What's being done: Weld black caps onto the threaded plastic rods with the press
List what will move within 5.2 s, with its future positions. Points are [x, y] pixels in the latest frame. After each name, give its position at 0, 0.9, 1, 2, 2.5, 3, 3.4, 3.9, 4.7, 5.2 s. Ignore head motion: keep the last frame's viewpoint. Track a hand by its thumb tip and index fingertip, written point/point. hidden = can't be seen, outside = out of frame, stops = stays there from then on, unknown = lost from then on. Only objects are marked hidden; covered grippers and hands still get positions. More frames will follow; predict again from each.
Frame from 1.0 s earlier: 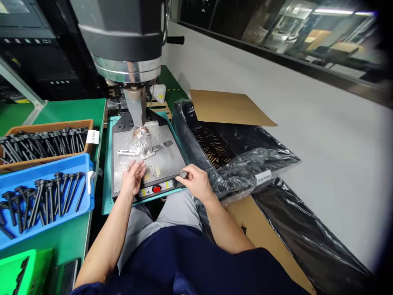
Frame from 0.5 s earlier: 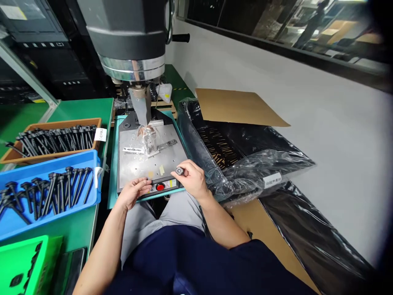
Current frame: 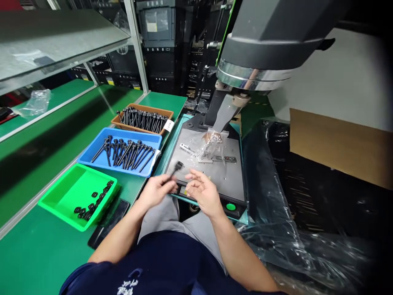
black threaded rod with cap: [174, 172] [149, 155] [150, 155] hidden hidden hidden hidden hidden hidden hidden
left hand: [174, 181]/[175, 182] [150, 160]/[149, 161] [151, 160]/[149, 160] [139, 156]/[132, 155] [110, 147]/[105, 147] [110, 147]/[107, 145] [116, 152]/[111, 153] [114, 154]/[111, 151] [107, 152]/[104, 152] [122, 145]/[111, 143]
right hand: [186, 188]/[189, 173] [201, 197]/[197, 194] [201, 197]/[198, 194] [200, 202]/[197, 200] [193, 206]/[191, 204] [191, 207]/[189, 206] [188, 208]/[185, 207] [189, 212]/[186, 211] [187, 212]/[184, 211] [185, 214]/[183, 214]

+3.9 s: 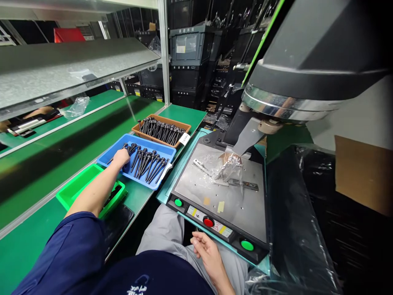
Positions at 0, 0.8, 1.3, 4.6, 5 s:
black threaded rod: hidden hidden hidden [214, 240] [208, 227]
small black cap: hidden hidden hidden [174, 215] [200, 222]
left hand: [129, 158]/[127, 155] [123, 156]/[120, 155] [137, 151]/[128, 148] [171, 218]/[173, 213] [197, 222]/[199, 215]
right hand: [194, 238]/[191, 235] [192, 237]/[189, 235] [189, 239]/[187, 237] [216, 248]/[212, 238] [214, 235]/[208, 226]

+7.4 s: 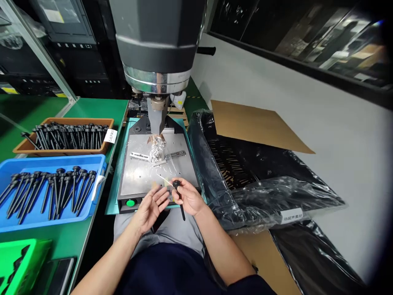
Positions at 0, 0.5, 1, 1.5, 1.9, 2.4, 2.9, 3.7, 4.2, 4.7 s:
black threaded rod: [180, 199] [165, 212] [163, 141] [157, 141] stops
small black cap: [176, 184] [169, 160] [162, 139] [156, 138] stops
clear plastic film: [158, 152] [158, 152] [150, 160] [145, 158] [144, 160] [142, 159] [149, 156] [152, 157] stops
left hand: [151, 193]/[158, 186] [149, 181]/[146, 169] [149, 178]/[145, 166] [145, 173]/[142, 163] [144, 173]/[141, 163] [144, 168]/[138, 158] [148, 168]/[143, 160] [143, 177]/[142, 172] [143, 178]/[142, 178] [142, 181]/[143, 178]
right hand: [177, 188]/[173, 181] [155, 189]/[153, 186] [160, 143]/[161, 138] [155, 139]/[157, 134] [156, 138]/[157, 136] [183, 135]/[174, 136] [172, 139]/[176, 137] [172, 141]/[176, 139] [174, 143]/[178, 140] [175, 142]/[178, 141]

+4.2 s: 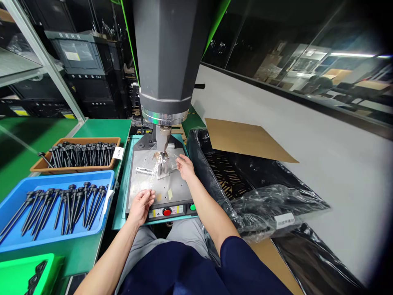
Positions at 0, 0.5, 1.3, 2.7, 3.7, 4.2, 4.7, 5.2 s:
clear plastic film: [160, 170] [159, 170] [159, 170] [159, 162] [160, 168] [150, 162] [181, 158] [180, 162]
left hand: [151, 191]/[150, 191] [150, 193]/[151, 191] [150, 191]/[152, 192] [146, 172]/[145, 170] [141, 185]/[148, 182] [141, 176]/[134, 165] [157, 162]/[148, 148] [153, 162]/[149, 152]
right hand: [177, 158]/[180, 155] [178, 157]/[180, 156] [177, 160]/[180, 157] [175, 153]/[178, 151] [157, 183]/[160, 182] unknown

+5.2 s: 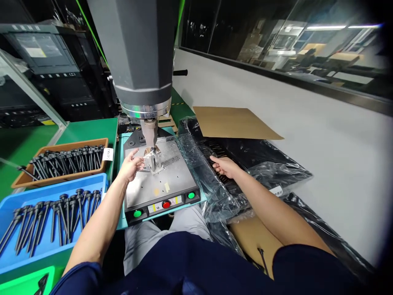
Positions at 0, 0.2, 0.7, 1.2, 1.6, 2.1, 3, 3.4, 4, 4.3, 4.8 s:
clear plastic film: [172, 156] [171, 156] [168, 153] [166, 151] [164, 150] [163, 151] [163, 152] stops
left hand: [144, 160]/[139, 150] [143, 157]/[139, 151] [144, 149]/[142, 150] [141, 141]/[139, 141] [139, 142]/[136, 142] [136, 143]/[134, 142] [133, 145]/[131, 149] [137, 156]/[131, 148] [136, 156]/[131, 151] [135, 157]/[131, 153] [135, 158]/[131, 155]
right hand: [209, 158]/[213, 163] [212, 160]/[214, 160] [192, 156]/[192, 148] [191, 149]/[193, 144] [191, 147]/[192, 141] [190, 148]/[191, 142] [192, 148]/[193, 142] [190, 154]/[192, 146] stops

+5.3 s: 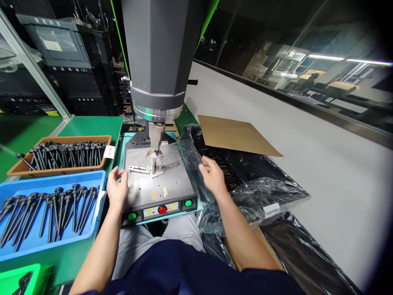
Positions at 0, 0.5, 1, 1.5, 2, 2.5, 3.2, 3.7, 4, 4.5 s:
clear plastic film: [165, 158] [165, 158] [165, 158] [165, 158] [165, 158] [160, 159] [161, 158] [161, 158] [160, 158] [157, 162]
left hand: [127, 173]/[119, 166] [131, 216]/[119, 202] [131, 217]/[120, 202] [128, 206]/[124, 198] [138, 168]/[138, 167] [139, 159]/[135, 158] [139, 157]/[137, 159] [138, 158]/[137, 159] [134, 161]/[134, 164] [139, 165]/[142, 165]
right hand: [201, 165]/[201, 156] [190, 202]/[197, 189] [189, 204]/[197, 190] [189, 203]/[196, 190] [182, 173]/[179, 172] [186, 159]/[184, 158] [188, 159]/[186, 158] [191, 160]/[186, 160] [192, 165]/[186, 166] [164, 168]/[165, 160]

